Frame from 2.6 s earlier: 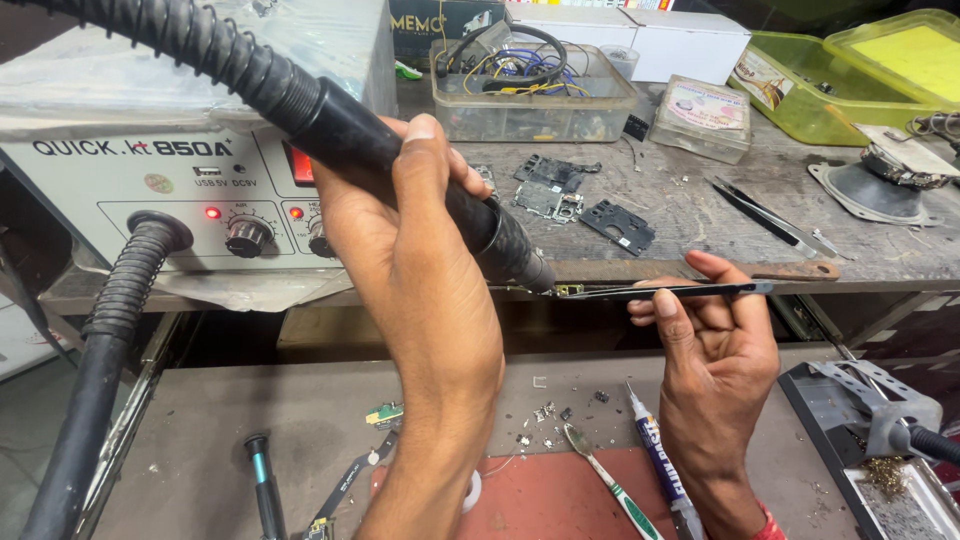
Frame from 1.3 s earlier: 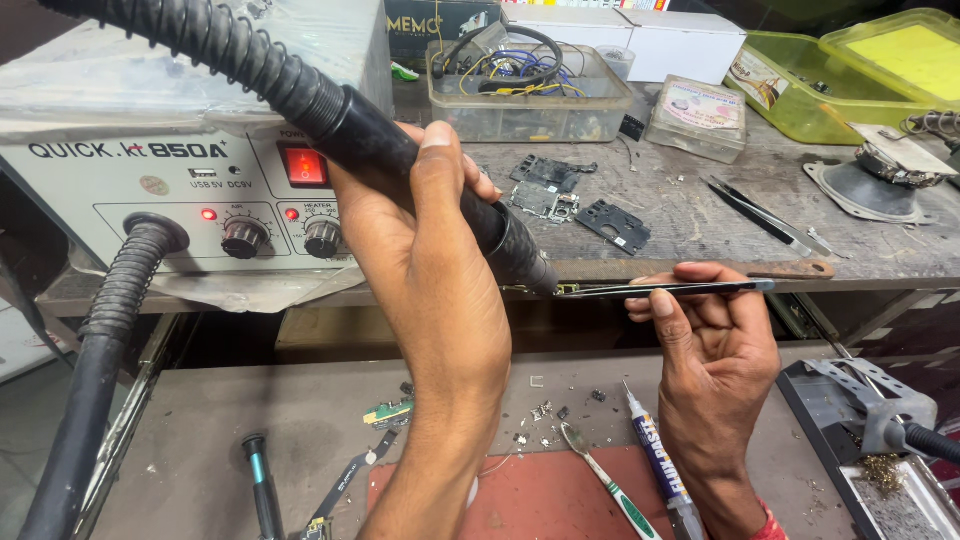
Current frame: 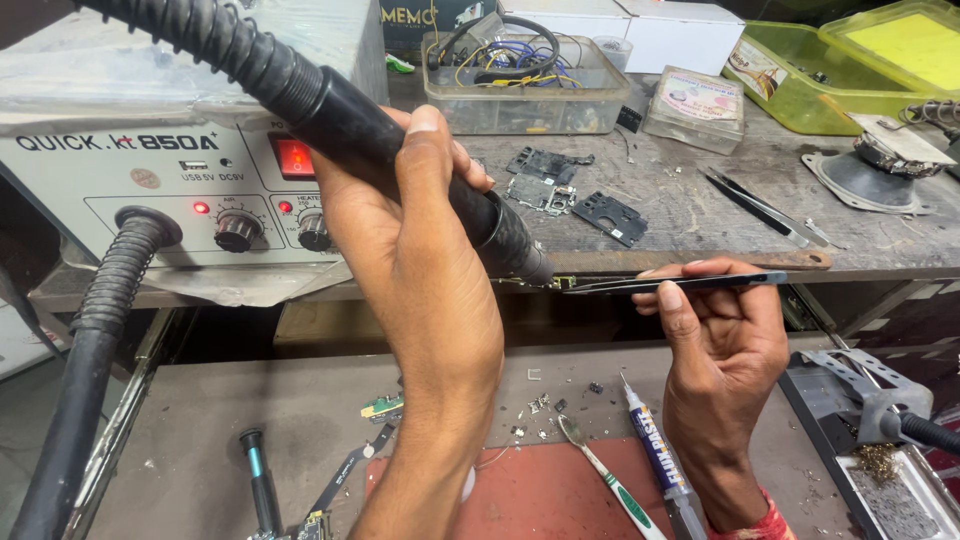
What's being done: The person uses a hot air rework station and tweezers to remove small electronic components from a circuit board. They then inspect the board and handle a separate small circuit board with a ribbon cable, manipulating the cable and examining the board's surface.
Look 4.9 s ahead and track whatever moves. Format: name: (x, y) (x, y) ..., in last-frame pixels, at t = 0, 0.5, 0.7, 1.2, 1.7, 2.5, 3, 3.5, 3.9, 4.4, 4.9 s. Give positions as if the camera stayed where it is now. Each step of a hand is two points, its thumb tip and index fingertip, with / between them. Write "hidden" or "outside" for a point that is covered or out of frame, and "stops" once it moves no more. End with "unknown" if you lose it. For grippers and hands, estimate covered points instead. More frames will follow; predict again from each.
black hot air gun handpiece: (408, 168) (408, 168) (407, 170) (416, 191) (390, 268) (411, 304) (404, 298) (397, 303) (386, 304) (381, 301) (378, 301)
black metal tweezers: (675, 282) (696, 280) (714, 276) (722, 332) (664, 378) (707, 402) stops
left hand: (428, 122)/(421, 135) (423, 121)/(423, 143) (422, 119)/(422, 139) (428, 131)/(419, 150) (402, 213)/(393, 218) (420, 252)/(412, 260) (413, 252)/(404, 257) (402, 253)/(394, 261) (389, 257)/(382, 260) (383, 251)/(376, 260) (382, 250)/(375, 262)
right hand: (668, 288)/(693, 268) (690, 281)/(718, 264) (715, 278)/(742, 270) (713, 345)/(728, 317) (659, 397)/(660, 374) (702, 415)/(708, 392) (707, 419)/(707, 396) stops

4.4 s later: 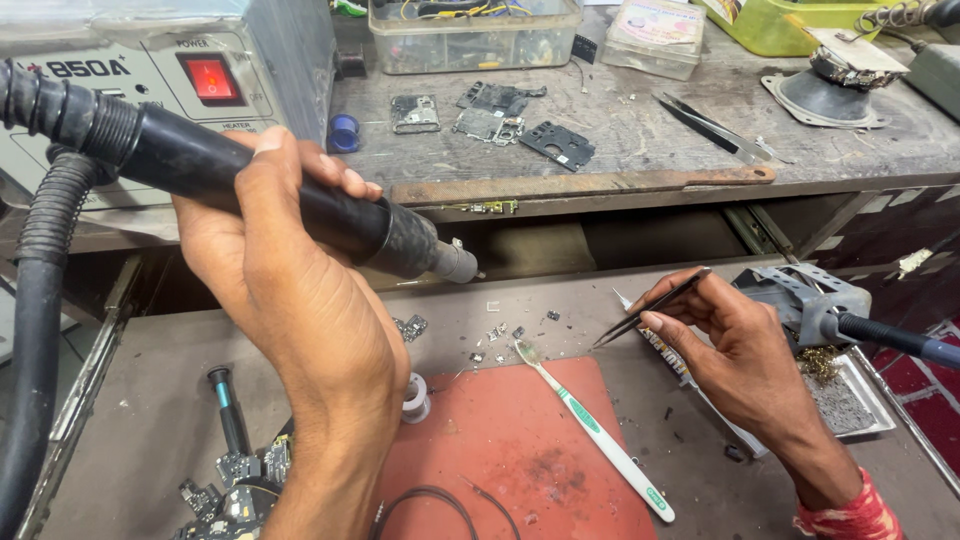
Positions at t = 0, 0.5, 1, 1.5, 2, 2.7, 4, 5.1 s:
black hot air gun handpiece: (278, 191) (273, 189) (268, 190) (258, 174) (228, 103) (200, 43) (195, 40) (217, 50)
black metal tweezers: (651, 307) (649, 311) (650, 310) (649, 289) (595, 148) (523, 70) (511, 96) (504, 93)
left hand: (270, 138)/(269, 151) (267, 135)/(265, 150) (263, 136)/(259, 147) (250, 114)/(249, 123) (214, 36)/(211, 49) outside outside outside
right hand: (651, 322)/(651, 300) (650, 324)/(647, 302) (650, 323)/(649, 302) (650, 306)/(650, 280) (594, 169)/(591, 145) (516, 89)/(485, 58) (508, 103)/(476, 81) (502, 106)/(472, 80)

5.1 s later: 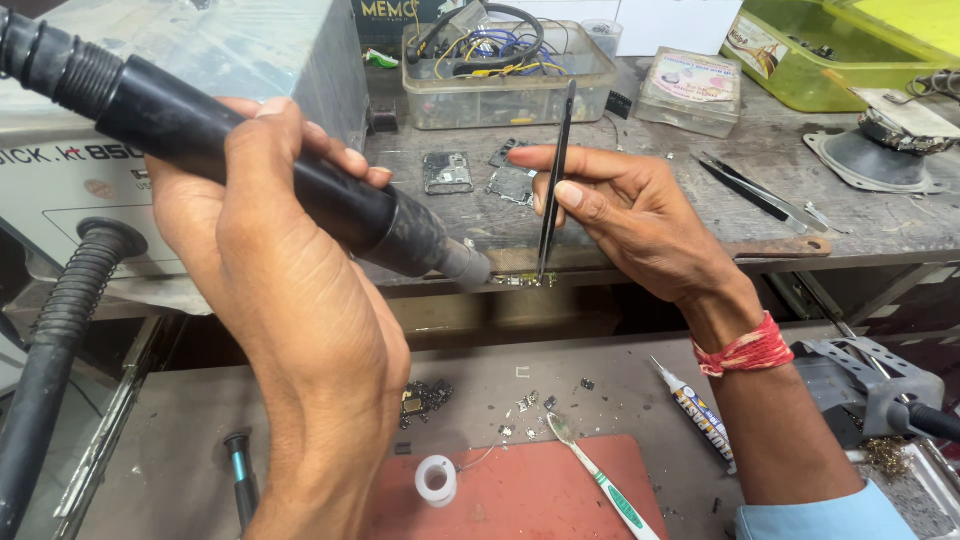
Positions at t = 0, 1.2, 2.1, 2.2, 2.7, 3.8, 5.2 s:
black metal tweezers: (557, 179) (538, 183) (539, 184) (539, 184) (539, 183) (541, 183) (574, 164)
left hand: (272, 109)/(257, 114) (285, 110)/(276, 117) (287, 111)/(279, 118) (288, 112)/(277, 116) (291, 112)/(283, 121) (291, 111)/(282, 117) (282, 106)/(275, 110)
right hand: (555, 195)/(521, 163) (536, 202)/(501, 167) (538, 203)/(500, 168) (540, 203)/(502, 168) (537, 202)/(502, 168) (541, 200)/(504, 166) (584, 163)/(543, 150)

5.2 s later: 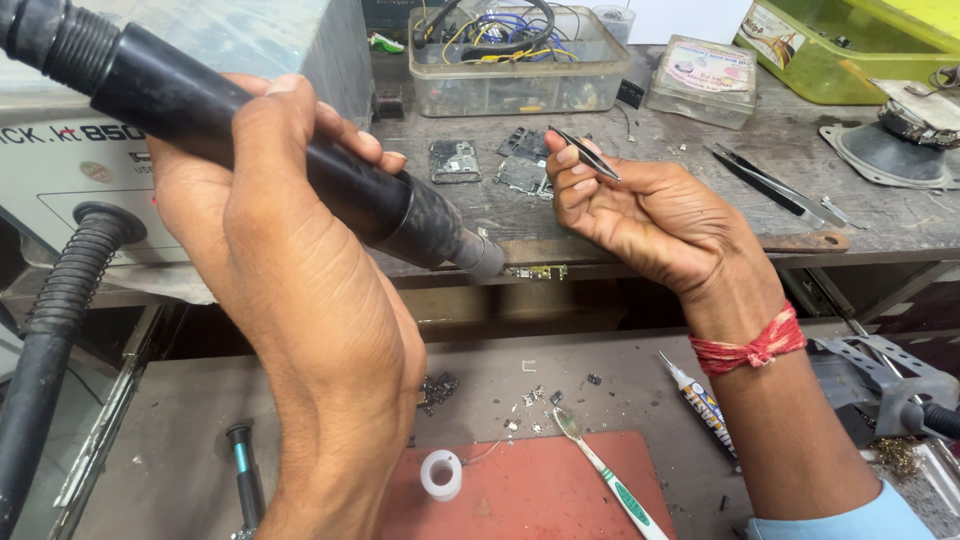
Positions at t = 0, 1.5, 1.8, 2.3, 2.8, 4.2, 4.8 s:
black hot air gun handpiece: (279, 150) (284, 152) (284, 153) (284, 153) (294, 155) (312, 160) (311, 160)
black metal tweezers: (585, 154) (580, 168) (583, 171) (588, 168) (588, 177) (571, 199) (572, 194)
left hand: (284, 87)/(277, 90) (289, 93)/(279, 99) (290, 94)/(282, 104) (292, 96)/(283, 102) (301, 99)/(291, 106) (318, 100)/(307, 108) (319, 100)/(305, 104)
right hand: (596, 153)/(553, 140) (595, 145)/(563, 152) (601, 147)/(579, 156) (598, 151)/(589, 162) (587, 165)/(595, 181) (570, 185)/(576, 205) (569, 181)/(575, 197)

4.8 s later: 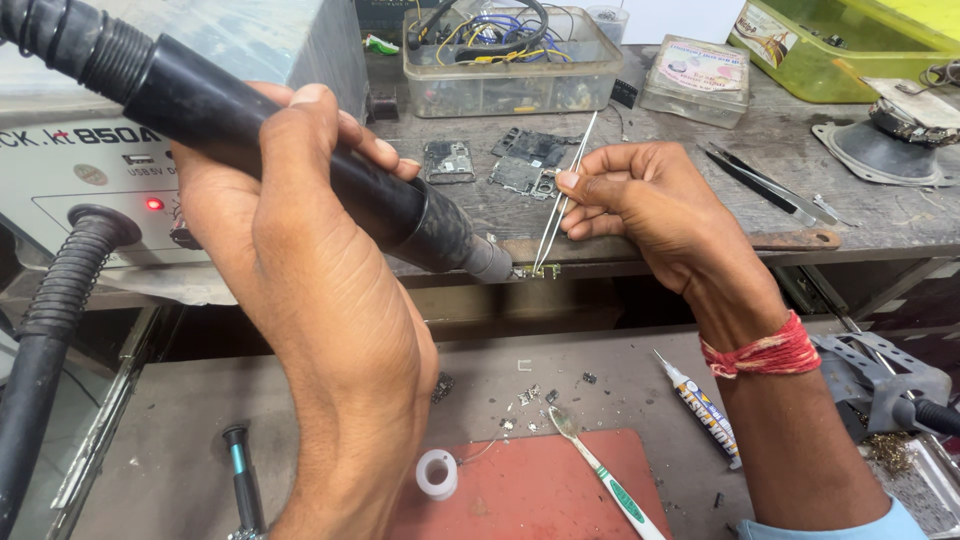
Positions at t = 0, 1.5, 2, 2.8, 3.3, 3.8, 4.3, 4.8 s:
black hot air gun handpiece: (302, 158) (303, 158) (301, 159) (301, 159) (301, 158) (314, 161) (322, 167) (280, 198)
black metal tweezers: (566, 192) (565, 192) (566, 193) (565, 193) (567, 192) (565, 186) (574, 170) (634, 169)
left hand: (309, 98)/(295, 101) (309, 96)/(300, 105) (307, 99)/(295, 108) (309, 100)/(297, 102) (308, 98)/(296, 106) (318, 102)/(304, 106) (328, 108)/(306, 115) (259, 127)/(244, 125)
right hand: (562, 179)/(568, 195) (562, 180)/(567, 200) (565, 179)/(570, 197) (563, 180)/(571, 201) (564, 180)/(570, 198) (565, 175)/(573, 190) (572, 158)/(582, 182) (638, 164)/(617, 167)

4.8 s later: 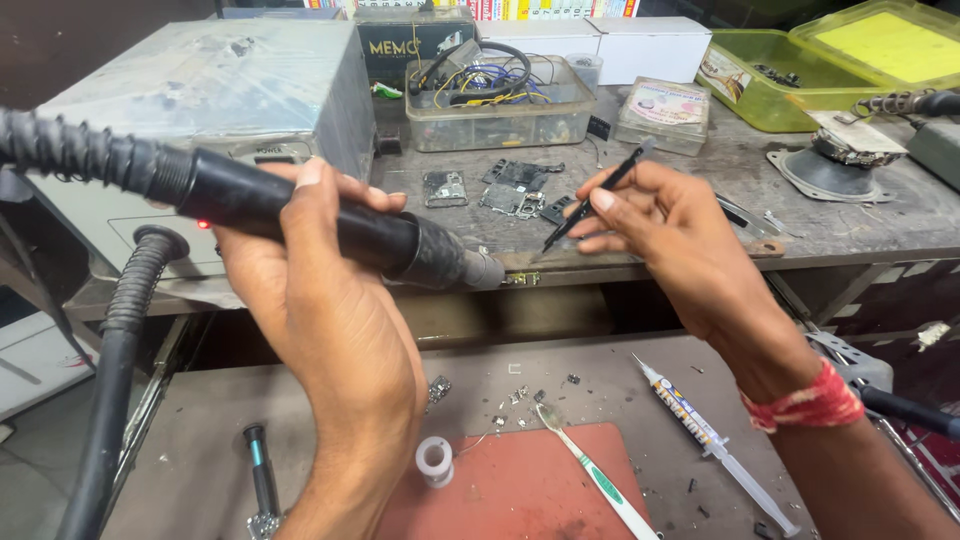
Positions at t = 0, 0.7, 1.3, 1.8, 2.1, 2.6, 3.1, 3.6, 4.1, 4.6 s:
black hot air gun handpiece: (322, 225) (305, 369) (282, 446) (273, 453) (266, 436) (287, 416) (310, 414) (307, 430) (297, 432) (314, 433)
black metal tweezers: (594, 198) (630, 309) (646, 363) (614, 382) (620, 387) (610, 364) (592, 355) (569, 364) (565, 373) (553, 381)
left hand: (311, 177)/(299, 176) (251, 332)/(255, 327) (205, 446)/(216, 418) (219, 458)/(221, 438) (212, 446)/(211, 423) (247, 423)/(233, 405) (278, 420)/(261, 400) (272, 437)/(255, 418) (268, 448)/(257, 442) (276, 451)/(260, 431)
right hand: (595, 194)/(581, 197) (629, 321)/(605, 305) (638, 381)/(621, 355) (610, 393)/(591, 374) (613, 397)/(602, 373) (606, 377)/(596, 353) (590, 366)/(585, 340) (568, 363)/(570, 358) (562, 369)/(578, 379) (551, 385)/(561, 391)

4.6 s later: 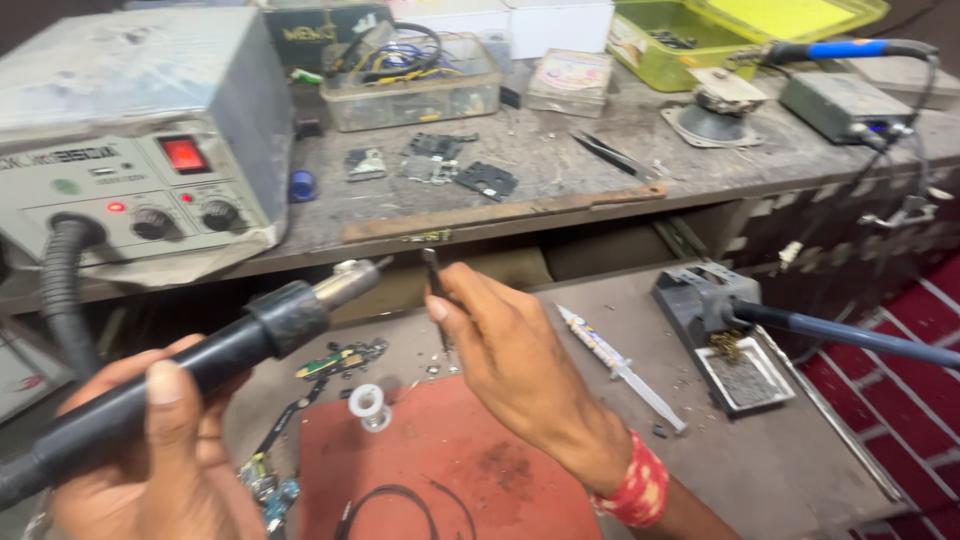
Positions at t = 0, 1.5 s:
black hot air gun handpiece: (210, 361) (154, 346)
left hand: (167, 374)/(155, 364) (102, 353)/(98, 338)
right hand: (435, 301)/(448, 307) (611, 341)/(593, 321)

